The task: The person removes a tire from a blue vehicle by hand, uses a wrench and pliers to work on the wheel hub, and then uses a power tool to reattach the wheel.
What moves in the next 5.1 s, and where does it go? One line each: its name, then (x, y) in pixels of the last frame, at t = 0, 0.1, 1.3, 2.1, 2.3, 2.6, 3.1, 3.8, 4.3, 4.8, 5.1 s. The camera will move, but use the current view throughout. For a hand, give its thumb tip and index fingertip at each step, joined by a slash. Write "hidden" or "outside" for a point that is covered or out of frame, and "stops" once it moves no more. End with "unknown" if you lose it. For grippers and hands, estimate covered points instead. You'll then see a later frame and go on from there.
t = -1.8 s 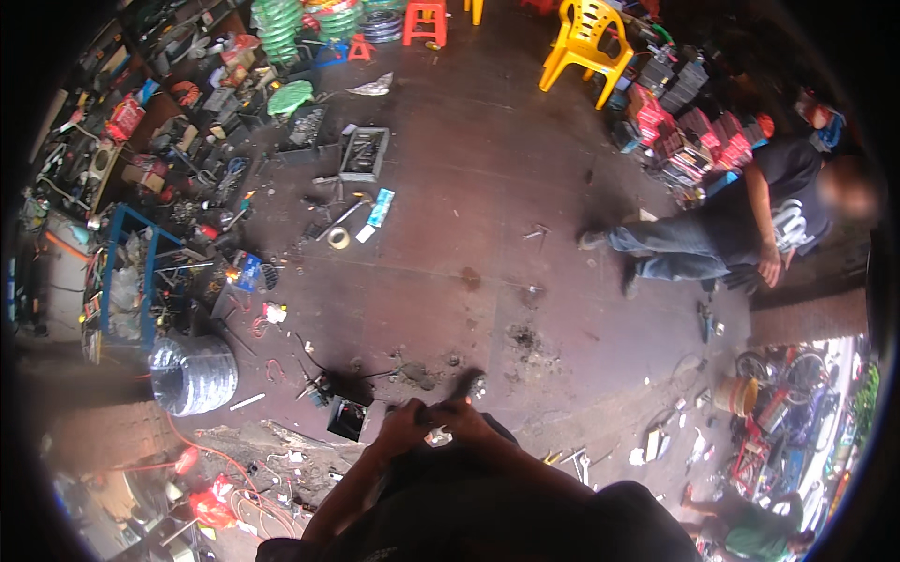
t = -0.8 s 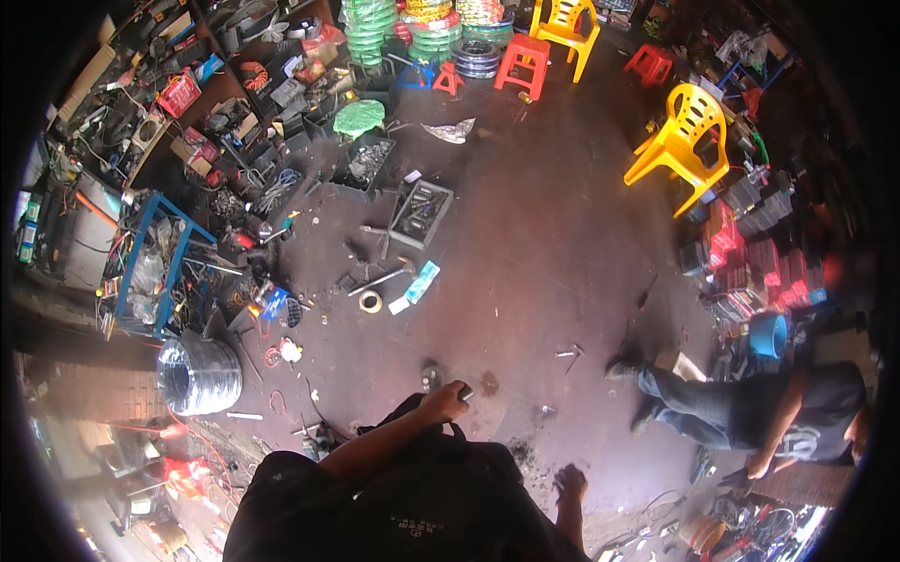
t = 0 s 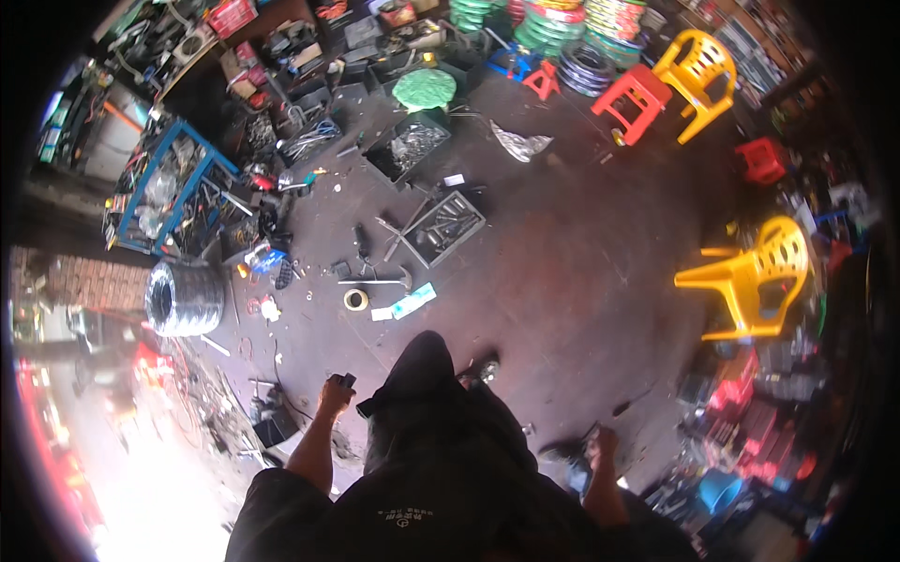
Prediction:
gray metal socket tray: (443, 229) (443, 229) (443, 229) (444, 232) (448, 237) (461, 249) (475, 370) (405, 471) (332, 527) outside outside
short dark socket: (347, 381) (356, 386) (439, 268) hidden hidden hidden hidden hidden hidden hidden hidden
left hand: (352, 394)/(344, 382) (363, 398)/(355, 385) (448, 265)/(445, 263) (426, 268)/(426, 273) (436, 277)/(437, 282) (457, 306)/(458, 311) (536, 404)/(534, 407) (487, 457)/(492, 463) (414, 529)/(420, 531) outside outside
right hand: (596, 433)/(595, 432) (619, 388)/(618, 390) (507, 209)/(512, 210) (481, 213)/(483, 211) (489, 209)/(491, 206) (500, 206)/(497, 205) (441, 287)/(432, 279) (338, 427)/(331, 427) (289, 470)/(284, 466) (276, 519)/(272, 512) (251, 529)/(246, 523)

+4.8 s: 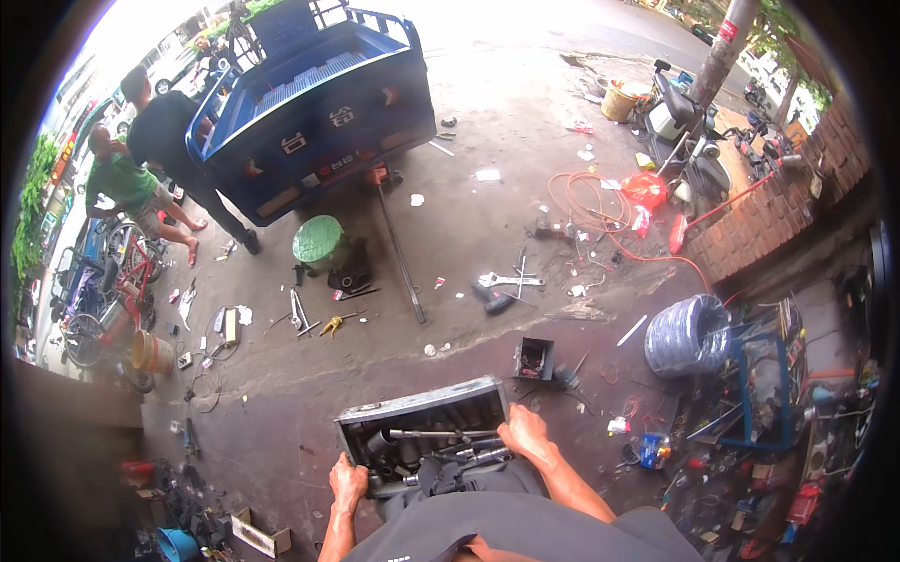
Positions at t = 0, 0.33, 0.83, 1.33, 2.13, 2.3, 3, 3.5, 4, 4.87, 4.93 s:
gray metal socket tray: (426, 436) (431, 350) (491, 233) (495, 163) (505, 99) (510, 93) (485, 72) (492, 71) (485, 72) (472, 81) (471, 85)
left hand: (358, 466)/(349, 454) (363, 389)/(354, 380) (417, 246)/(408, 239) (442, 159)/(438, 156) (467, 106)/(459, 106) (472, 97)/(465, 97) (466, 79)/(459, 83) (509, 79)/(505, 87) (509, 79)/(507, 87) (502, 82)/(505, 86) (499, 86)/(501, 89)
right hand: (505, 426)/(512, 414) (509, 346)/(515, 331) (556, 257)/(560, 253) (546, 195)/(551, 195) (547, 105)/(551, 107) (547, 97)/(548, 98) (511, 63)/(511, 65) (491, 53)/(487, 54) (478, 53)/(472, 54) (447, 71)/(443, 74) (443, 76)/(440, 79)

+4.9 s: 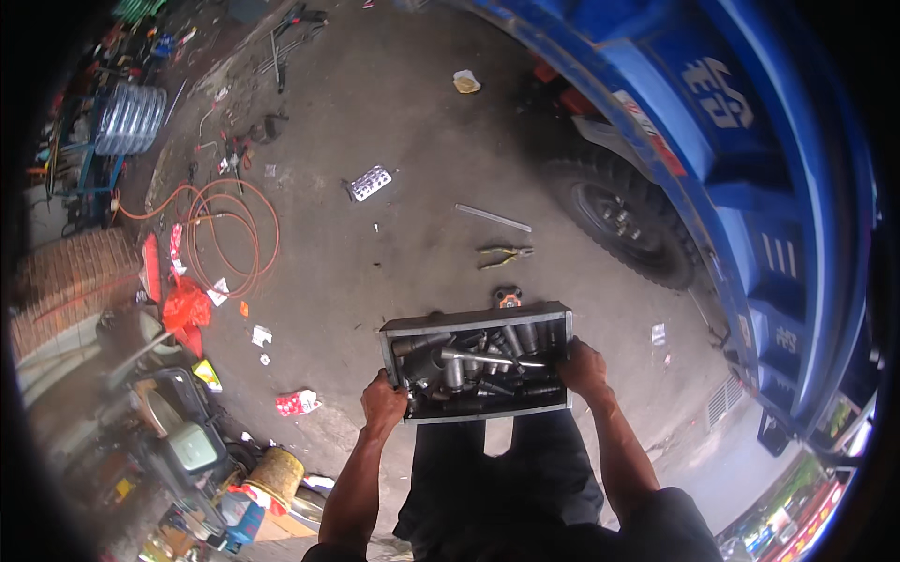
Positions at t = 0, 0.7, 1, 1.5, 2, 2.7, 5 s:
gray metal socket tray: (478, 365) (419, 257) stops
cordless impact wrench: (262, 132) (262, 132) (262, 132) (262, 132) (262, 132) (262, 132) (154, 152)
long narrow socket: hidden hidden hidden hidden hidden (186, 160) (154, 180)
left hand: (400, 386)/(391, 378) (385, 288)/(374, 287) (429, 380)/(411, 380) (423, 448)/(400, 436) (340, 430)/(337, 417) (260, 333)/(264, 334) (106, 142)/(113, 147)
right hand: (561, 357)/(567, 348) (462, 243)/(473, 228) (509, 409)/(508, 385) (502, 429)/(509, 422) (355, 403)/(363, 386) (262, 275)/(279, 269) (150, 206)/(172, 195)

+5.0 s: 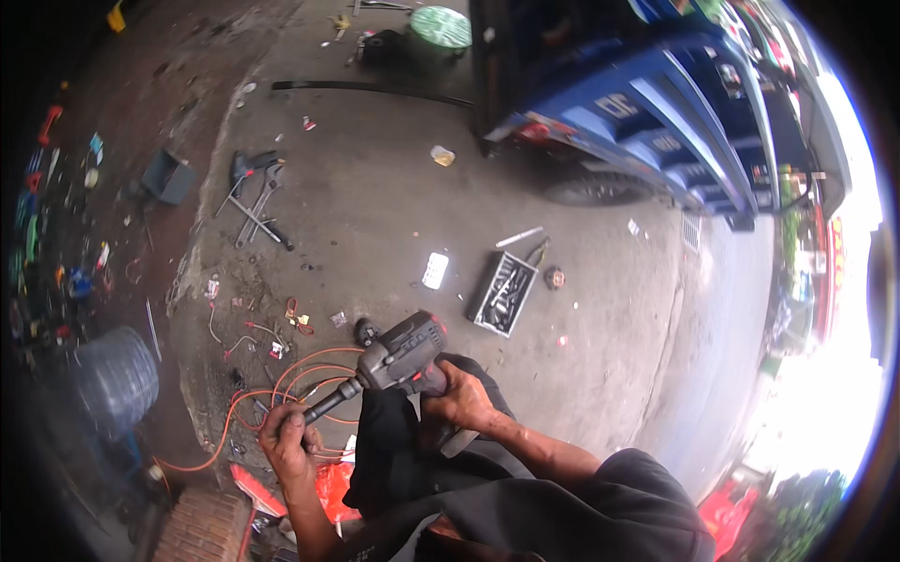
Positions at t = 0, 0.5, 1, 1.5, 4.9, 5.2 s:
cordless impact wrench: (411, 358) (565, 451) (587, 512) (645, 464) (522, 342) (524, 306)
long narrow socket: (326, 403) (408, 395) (482, 343) hidden hidden hidden
large silver socket: hidden hidden hidden hidden (500, 300) (537, 250)
left hand: (293, 414)/(301, 411) (447, 440)/(446, 430) (515, 365)/(504, 357) (509, 363)/(495, 351) (523, 338)/(518, 337) (529, 306)/(521, 304)
right hand: (430, 402)/(433, 378) (547, 477)/(547, 465) (570, 519)/(569, 510) (627, 468)/(629, 467) (503, 303)/(503, 299) (536, 242)/(532, 239)

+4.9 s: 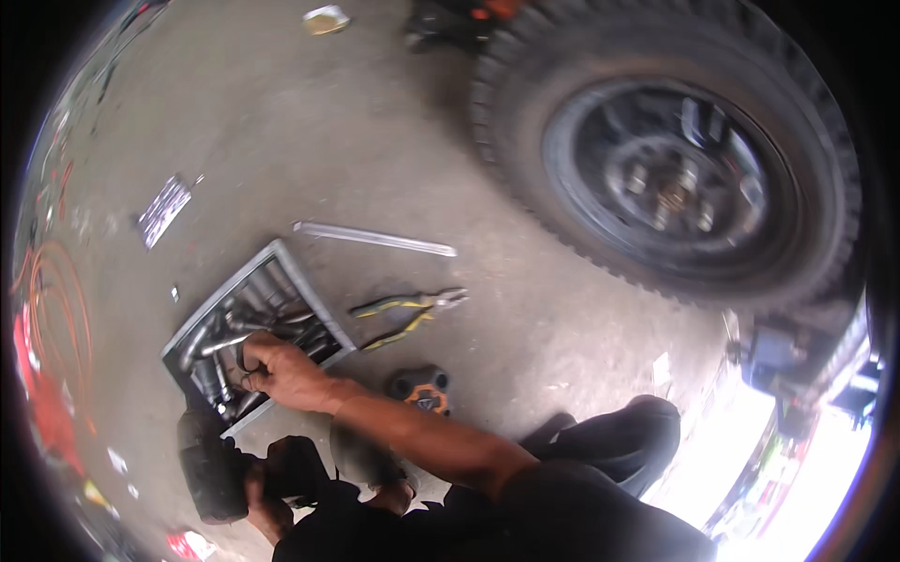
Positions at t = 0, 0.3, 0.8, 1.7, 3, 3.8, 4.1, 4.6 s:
cordless impact wrench: (232, 475) (274, 414) (411, 410) (509, 336) (562, 303) (547, 281) (554, 287) (548, 274)
large silver socket: (250, 358) (402, 305) (521, 321) (664, 293) (667, 226) (612, 192) stops
left hand: (253, 470)/(254, 458) (305, 425)/(299, 406) (412, 442)/(411, 398) (525, 383)/(525, 367) (578, 329)/(576, 303) (557, 301)/(564, 271) (570, 304)/(574, 278) (565, 299)/(566, 285)
right hand: (257, 369)/(255, 360) (411, 277)/(413, 266) (548, 282)/(533, 275) (693, 276)/(674, 247) (672, 223)/(648, 215) (674, 309)/(664, 312) (687, 311)/(671, 302) (665, 304)/(655, 306)

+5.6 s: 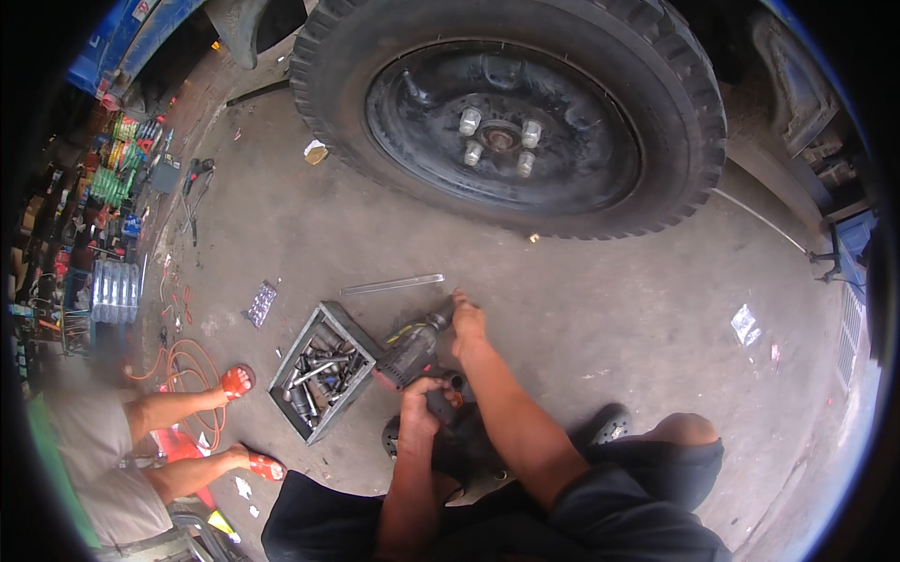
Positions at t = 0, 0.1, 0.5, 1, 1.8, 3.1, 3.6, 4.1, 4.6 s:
cordless impact wrench: (419, 368) (412, 371) (431, 376) (439, 377) (359, 359) (361, 458) (367, 464) stops
large silver socket: (446, 312) (440, 316) (463, 325) (465, 328) hidden (376, 318) stops
brass-colored axle nut: (534, 237) (538, 239) (552, 243) (400, 302) stops
left hand: (434, 382)/(440, 378) (425, 386)/(433, 378) (441, 392)/(450, 378) (452, 389)/(458, 385) (391, 362)/(380, 352) (359, 456)/(345, 451) (327, 427)/(327, 418) (344, 418)/(346, 416) (320, 403)/(306, 397)
right hand: (460, 292)/(469, 301) (487, 281)/(520, 276) (546, 252)/(554, 243) (452, 293)/(472, 276) (417, 314)/(431, 293) (477, 295)/(477, 289) (477, 290)/(480, 284) (482, 292)/(482, 285) (490, 290)/(487, 286)

